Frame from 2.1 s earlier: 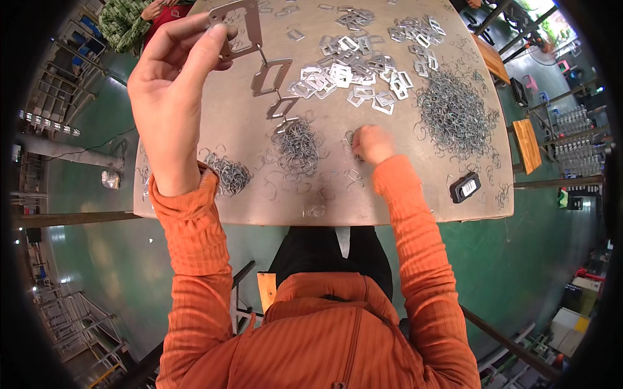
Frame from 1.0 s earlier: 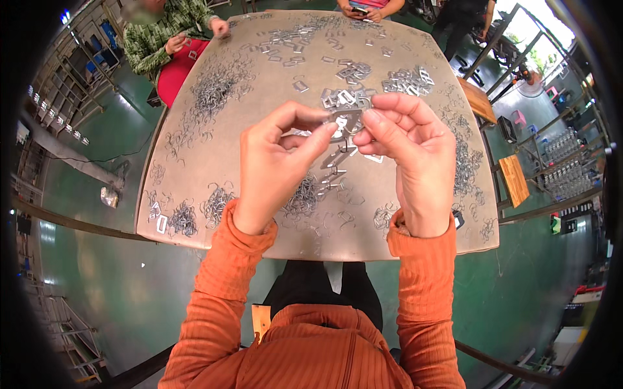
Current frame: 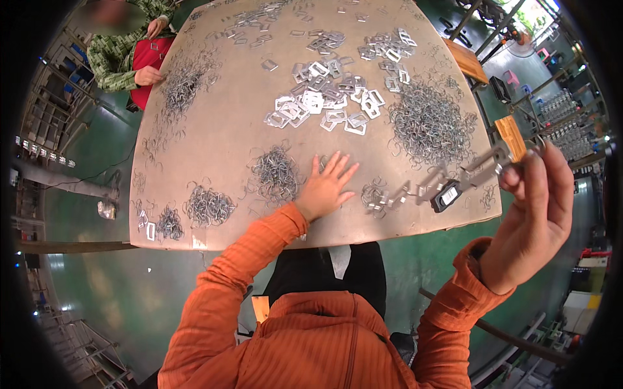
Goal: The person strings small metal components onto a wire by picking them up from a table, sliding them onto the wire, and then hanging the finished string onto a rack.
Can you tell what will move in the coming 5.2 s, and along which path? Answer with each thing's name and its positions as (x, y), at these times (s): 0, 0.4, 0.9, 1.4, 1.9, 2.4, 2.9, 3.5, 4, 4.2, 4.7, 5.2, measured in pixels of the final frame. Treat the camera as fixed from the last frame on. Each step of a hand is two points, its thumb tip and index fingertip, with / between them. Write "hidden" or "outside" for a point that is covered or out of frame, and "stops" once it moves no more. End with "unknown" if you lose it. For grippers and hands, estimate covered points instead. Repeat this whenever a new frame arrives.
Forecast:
chain of metal plates and hooks: (443, 180) (477, 225) (454, 253) (449, 273) (400, 289) (372, 275) (368, 272) (340, 275) (318, 258) (316, 256) (317, 255) (351, 265)
rectangular metal plate: hidden hidden hidden (327, 131) (326, 149) (363, 258) (366, 262) (344, 274) (344, 269) (343, 269) (346, 267) (352, 265)
small wire hook: hidden hidden hidden hidden hidden hidden hidden hidden hidden hidden (319, 169) (359, 268)
left hand: (348, 184)/(352, 161) (296, 177)/(294, 164) (333, 130)/(319, 115) (340, 152)/(351, 139) (327, 155)/(330, 149) (357, 262)/(362, 241) (359, 267)/(364, 248) (343, 278)/(350, 269) (344, 275)/(349, 267) (343, 275)/(348, 266) (341, 272)/(348, 264) (347, 271)/(344, 263)
right hand: (538, 169)/(540, 134) (546, 236)/(553, 224) (516, 265)/(522, 256) (485, 288)/(495, 282) (398, 293)/(402, 288) (376, 277)/(386, 270) (369, 273)/(377, 271) (329, 215)/(330, 201) (268, 156)/(262, 142) (295, 138)/(290, 135) (318, 166)/(320, 162) (365, 273)/(378, 262)

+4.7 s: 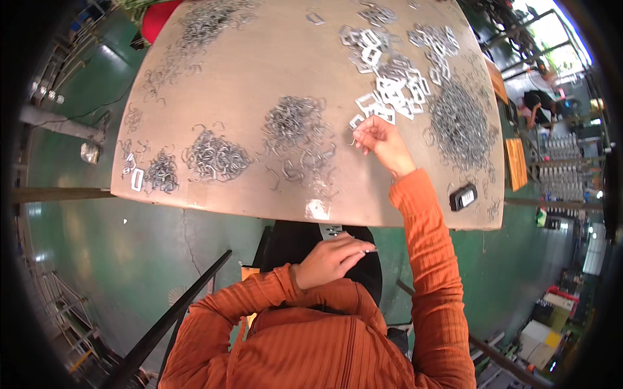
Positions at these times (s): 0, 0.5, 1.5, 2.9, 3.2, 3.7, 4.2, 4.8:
chain of metal plates and hooks: (337, 232) (375, 250) (378, 250) (339, 230) (328, 229) (331, 228) (328, 237) (369, 250)
rectangular metal plate: (358, 123) (358, 123) hidden (369, 245) (367, 245) (368, 245) (364, 250) (373, 251)
small wire hook: (354, 139) (385, 253) (387, 261) hidden hidden hidden hidden hidden
left hand: (360, 255)/(370, 247) (366, 254)/(367, 246) (373, 137)/(379, 124) (366, 251)/(371, 241) (361, 252)/(366, 243) (363, 251)/(367, 242) (363, 257)/(365, 249) (367, 257)/(372, 249)
right hand: (354, 136)/(356, 131) (390, 260)/(405, 251) (384, 263)/(399, 266) (354, 172)/(356, 167) (342, 159)/(344, 153) (326, 133)/(326, 130) (301, 148)/(304, 143) (380, 197)/(383, 179)

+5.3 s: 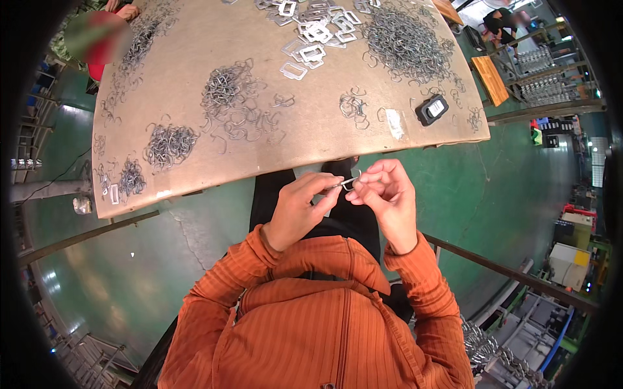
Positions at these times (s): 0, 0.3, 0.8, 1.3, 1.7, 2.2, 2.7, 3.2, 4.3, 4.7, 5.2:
chain of metal plates and hooks: (343, 183) (348, 185) (339, 184) (344, 187) (346, 183) (294, 179) (295, 188) (292, 180) (305, 176) stops
rectangular metal plate: (293, 71) (293, 71) (293, 71) (342, 155) (349, 166) (343, 185) hidden hidden (344, 184) (346, 186) (348, 188)
left hand: (333, 191)/(337, 180) (338, 195)/(340, 184) (293, 75)/(289, 63) (336, 147)/(342, 141) (345, 169)/(351, 156) (346, 193)/(345, 181) (344, 197)/(343, 187) (344, 197)/(344, 185) (346, 196)/(350, 182) stops
right hand: (359, 186)/(369, 171) (358, 188)/(371, 180) (353, 195)/(364, 188) (356, 192)/(368, 186) (352, 193)/(364, 189) (322, 126)/(324, 121) (281, 99)/(278, 94) (245, 132)/(252, 125) (298, 48)/(297, 44) (282, 74)/(283, 69) (277, 65)/(263, 66)

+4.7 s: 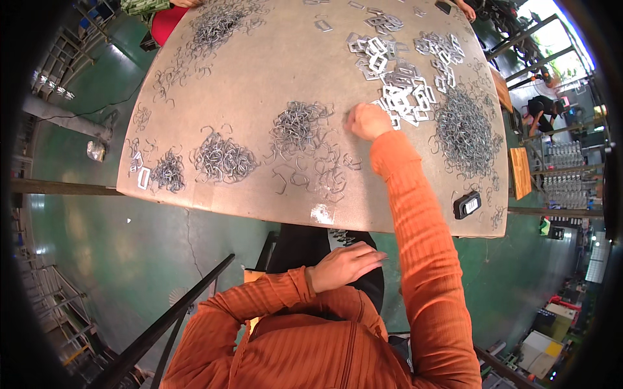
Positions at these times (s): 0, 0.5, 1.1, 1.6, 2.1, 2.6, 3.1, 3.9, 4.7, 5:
chain of metal plates and hooks: (343, 237) (342, 238) (344, 237) (345, 251) (380, 269) (383, 265) (385, 261) (390, 265) (358, 237) (347, 238)
rectangular metal plate: hidden hidden hidden (377, 111) (377, 111) (377, 111) (377, 111) (399, 239) (396, 265) (388, 264)
small wire hook: hidden hidden hidden (380, 156) (395, 271) (396, 266) (400, 275) (399, 270) hidden hidden
left hand: (376, 267)/(384, 256) (376, 269)/(383, 258) (376, 270)/(383, 259) (372, 273)/(386, 264) (372, 271)/(386, 252) (376, 268)/(392, 249) (382, 172)/(388, 162) (390, 234)/(393, 226) (386, 269)/(392, 260) (382, 269)/(387, 261)
right hand: (350, 125)/(352, 120) (351, 117)/(337, 112) (338, 132)/(338, 128) (385, 154)/(385, 150) (404, 272)/(411, 268) (404, 265)/(412, 267) (400, 278)/(409, 286) (399, 273)/(406, 278) (398, 198)/(399, 197) (347, 159)/(351, 157)

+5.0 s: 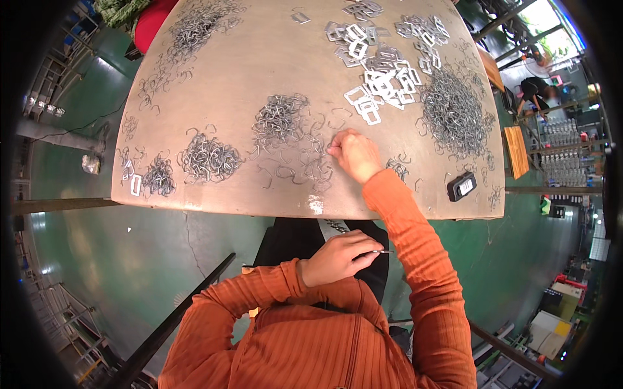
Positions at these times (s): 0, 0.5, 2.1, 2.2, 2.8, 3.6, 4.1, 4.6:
chain of metal plates and hooks: (337, 228) (371, 240) (478, 388) outside outside hidden outside hidden
left hand: (374, 258)/(379, 249) (375, 253)/(380, 246) (435, 231)/(442, 232) (435, 235)/(442, 235) (437, 258)/(442, 259) (437, 261)/(440, 261) (431, 259)/(434, 258) (391, 246)/(396, 244)
right hand: (332, 148)/(336, 146) (404, 195)/(408, 190) unknown

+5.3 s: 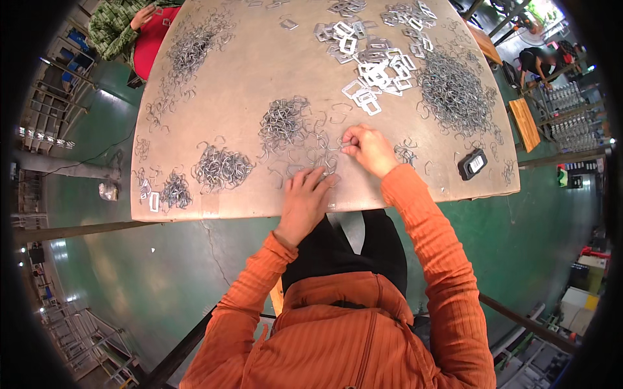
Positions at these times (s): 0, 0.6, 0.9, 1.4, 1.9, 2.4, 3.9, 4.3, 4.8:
rectangular metal plate: (354, 90) (354, 90) (354, 90) (352, 90) (371, 116) (390, 133) (386, 137) (364, 123) (286, 104)
rectangular metal plate: hidden hidden hidden hidden (361, 96) (361, 96) (379, 97) (358, 87) (275, 85)
small wire hook: hidden hidden hidden hidden (409, 127) (403, 124) (390, 124) (366, 109) (283, 99)
left hand: (322, 193)/(331, 177) (278, 183)/(285, 172) (280, 183)/(286, 172) (349, 105)/(348, 96) (365, 122)/(358, 116) (383, 141)/(376, 134) (378, 84)/(378, 74) (359, 79)/(359, 69) (273, 78)/(276, 67)
right hand: (348, 148)/(348, 140) (316, 153)/(315, 150) (319, 151)/(315, 147) (374, 169)/(373, 167) (410, 133)/(406, 131) (405, 126)/(402, 124) (395, 131)/(398, 129) (370, 118)/(376, 113) (336, 122)/(340, 117)

